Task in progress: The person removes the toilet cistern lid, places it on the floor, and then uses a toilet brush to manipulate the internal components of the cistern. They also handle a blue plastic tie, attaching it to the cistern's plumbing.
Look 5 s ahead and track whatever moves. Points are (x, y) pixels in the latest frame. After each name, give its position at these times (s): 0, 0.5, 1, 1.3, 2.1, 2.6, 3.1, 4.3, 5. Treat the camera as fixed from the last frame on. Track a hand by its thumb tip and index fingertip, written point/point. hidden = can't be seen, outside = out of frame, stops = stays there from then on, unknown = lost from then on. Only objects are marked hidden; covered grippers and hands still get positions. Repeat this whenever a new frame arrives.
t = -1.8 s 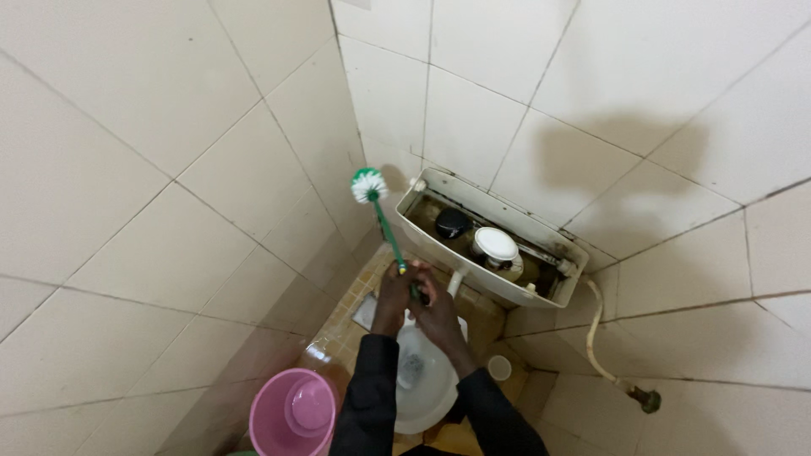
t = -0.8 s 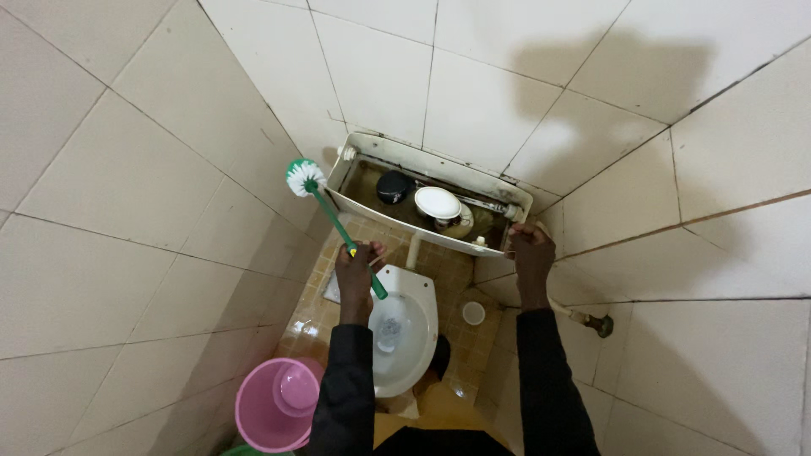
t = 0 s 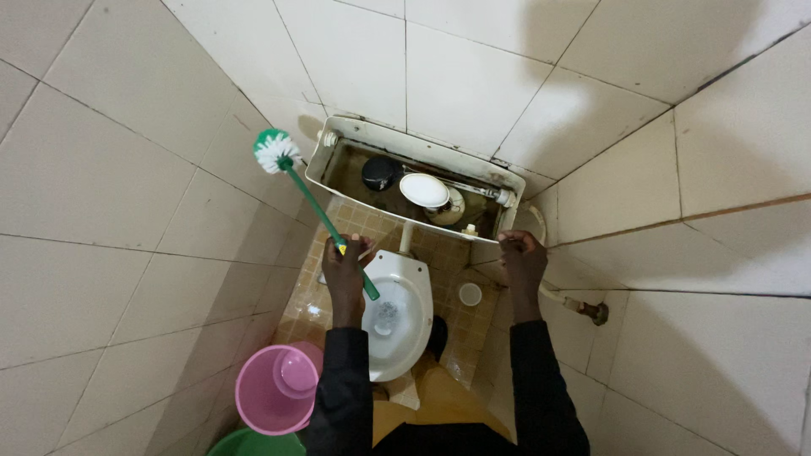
green and white toilet brush: (316, 208) (339, 187) (334, 194) (326, 197) (353, 197) (365, 208) (353, 225) (335, 227) (336, 231)
left hand: (354, 236)/(354, 240) (364, 229)/(371, 230) (357, 234)/(363, 236) (351, 236)/(355, 236) (373, 241)/(377, 243) (379, 253)/(383, 251) (370, 269)/(373, 268) (369, 256)/(369, 258) (368, 260)/(369, 261)
right hand: (502, 235)/(503, 235) (495, 228)/(497, 229) (493, 232)/(494, 233) (481, 227)/(485, 229) (464, 237)/(465, 237) (519, 244)/(519, 244) (510, 265)/(509, 264) (502, 249)/(503, 248) (496, 250)/(497, 247)

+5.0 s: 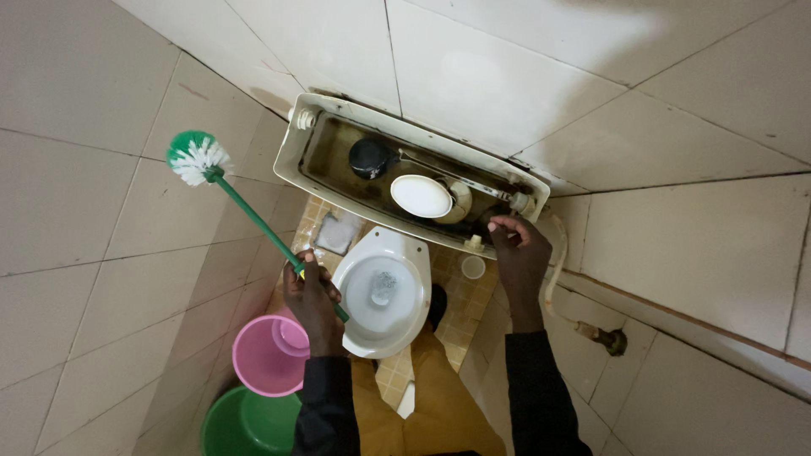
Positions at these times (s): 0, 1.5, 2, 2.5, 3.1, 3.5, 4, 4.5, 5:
green and white toilet brush: (257, 222) (235, 240) (233, 244) (237, 246) stops
left hand: (307, 255)/(312, 254) (293, 269)/(299, 265) (292, 274)/(298, 268) stops
right hand: (491, 224)/(495, 219) (483, 204)/(485, 204) (473, 191)/(473, 194) (468, 187)/(476, 194) (472, 180)/(475, 178) (479, 186)/(488, 195) (484, 184)/(483, 186) (467, 183)/(472, 169) (488, 186)/(490, 191)

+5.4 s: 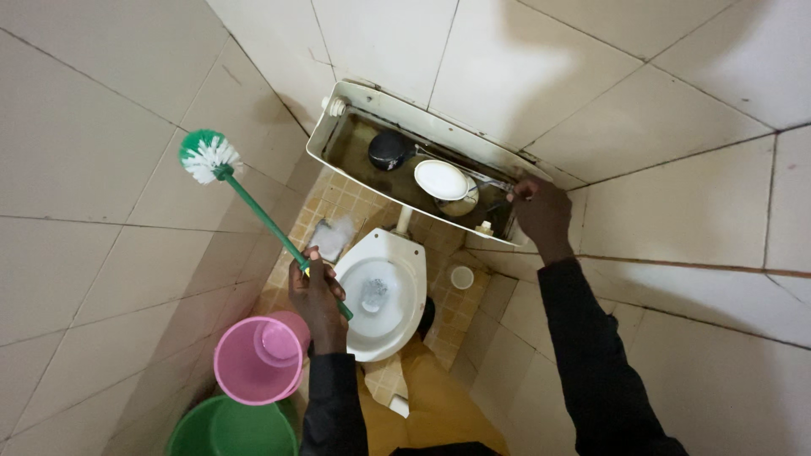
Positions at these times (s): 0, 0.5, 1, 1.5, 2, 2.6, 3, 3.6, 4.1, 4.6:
green and white toilet brush: (265, 219) (281, 208) (289, 193) (313, 169) (345, 142) (356, 133) (339, 145) (343, 136) stops
blue plastic tie with dark knot: (497, 184) (536, 176) (520, 216) (514, 210) (484, 200) (496, 197) (489, 187) (497, 189) (496, 210) (451, 380)
left hand: (313, 254)/(318, 250) (322, 253)/(326, 247) (322, 266)/(318, 253) (323, 233)/(324, 231) (361, 187)/(352, 191) (386, 188)/(364, 186) (375, 188)/(357, 186) (338, 185)/(319, 192) (408, 201)/(405, 195) (409, 341)/(412, 329)
right hand: (509, 196)/(518, 196) (538, 193)/(550, 199) (528, 206)/(539, 206) (534, 177)/(543, 180) (498, 182)/(506, 183) (506, 181)/(516, 178) (501, 171)/(515, 166) (511, 174)/(523, 172) (519, 193)/(531, 197) (483, 432)/(491, 432)

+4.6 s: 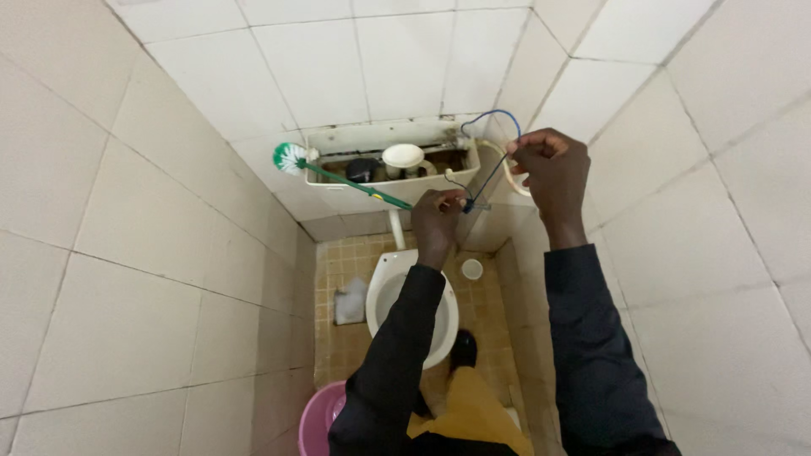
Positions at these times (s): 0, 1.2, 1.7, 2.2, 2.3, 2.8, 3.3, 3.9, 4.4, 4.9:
blue plastic tie with dark knot: (492, 174) outside outside outside outside outside outside outside outside outside
left hand: (462, 200)/(459, 194) outside outside outside outside outside outside outside outside outside
right hand: (512, 145)/(517, 146) outside outside outside outside outside outside outside outside outside

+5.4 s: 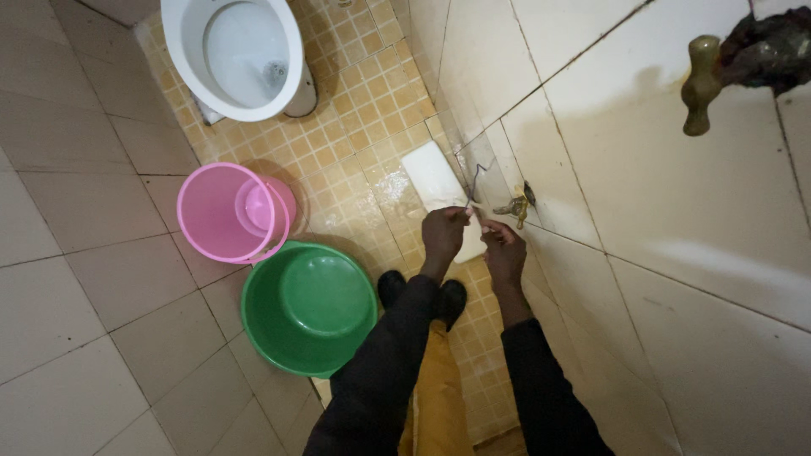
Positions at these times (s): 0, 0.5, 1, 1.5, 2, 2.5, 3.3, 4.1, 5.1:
blue plastic tie with dark knot: (473, 196) (450, 207) (454, 216) (445, 239) (373, 244) (434, 247) (470, 151) (425, 227) (431, 264)
left hand: (471, 209)/(469, 214) (456, 229)/(453, 225) (413, 225)/(413, 222) (385, 228)/(392, 220) (431, 207)/(400, 180) (423, 166)/(416, 146) (418, 225)/(425, 242) (399, 213)/(406, 210) (434, 237)/(439, 231)
right hand: (485, 230)/(482, 225) (450, 212)/(452, 212) (457, 231)/(468, 228) (455, 241)/(459, 234) (407, 228)/(416, 225) (488, 228)/(502, 224) (483, 148)/(490, 146) (436, 211)/(437, 207) (444, 277)/(435, 266)

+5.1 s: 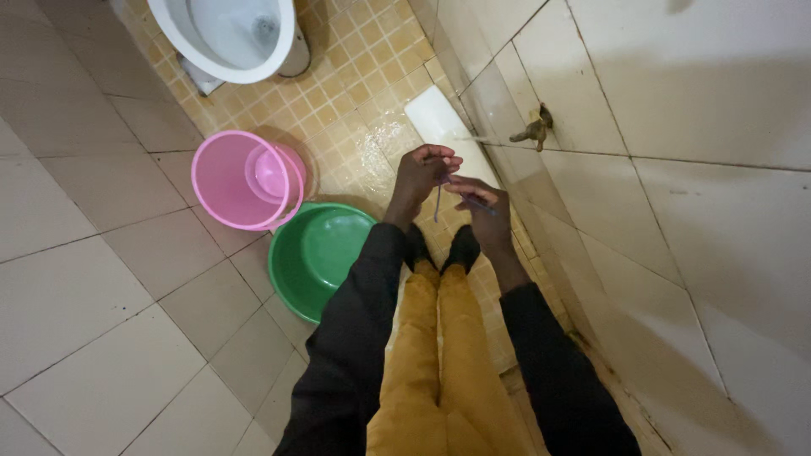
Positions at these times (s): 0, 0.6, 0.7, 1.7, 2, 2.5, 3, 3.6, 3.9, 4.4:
blue plastic tie with dark knot: (446, 184) (451, 149) (456, 146) (474, 144) (488, 145) (481, 136) (481, 133) (477, 140) (471, 141) (498, 113)
left hand: (446, 157)/(450, 151) (455, 155)/(440, 141) (459, 153)/(444, 138) (475, 148)/(479, 142) (484, 142)/(484, 137) (478, 139)/(475, 135) (482, 140)/(481, 134) (475, 143)/(477, 140) (473, 145)/(476, 140) (490, 113)/(489, 107)
right hand: (461, 194)/(450, 183) (477, 174)/(468, 178) (480, 170)/(467, 178) (495, 125)/(492, 129) (527, 150)/(521, 153) (511, 128)/(509, 137) (500, 135)/(495, 138) (492, 141)/(491, 139) (495, 130)/(485, 138) (492, 128)/(489, 133)

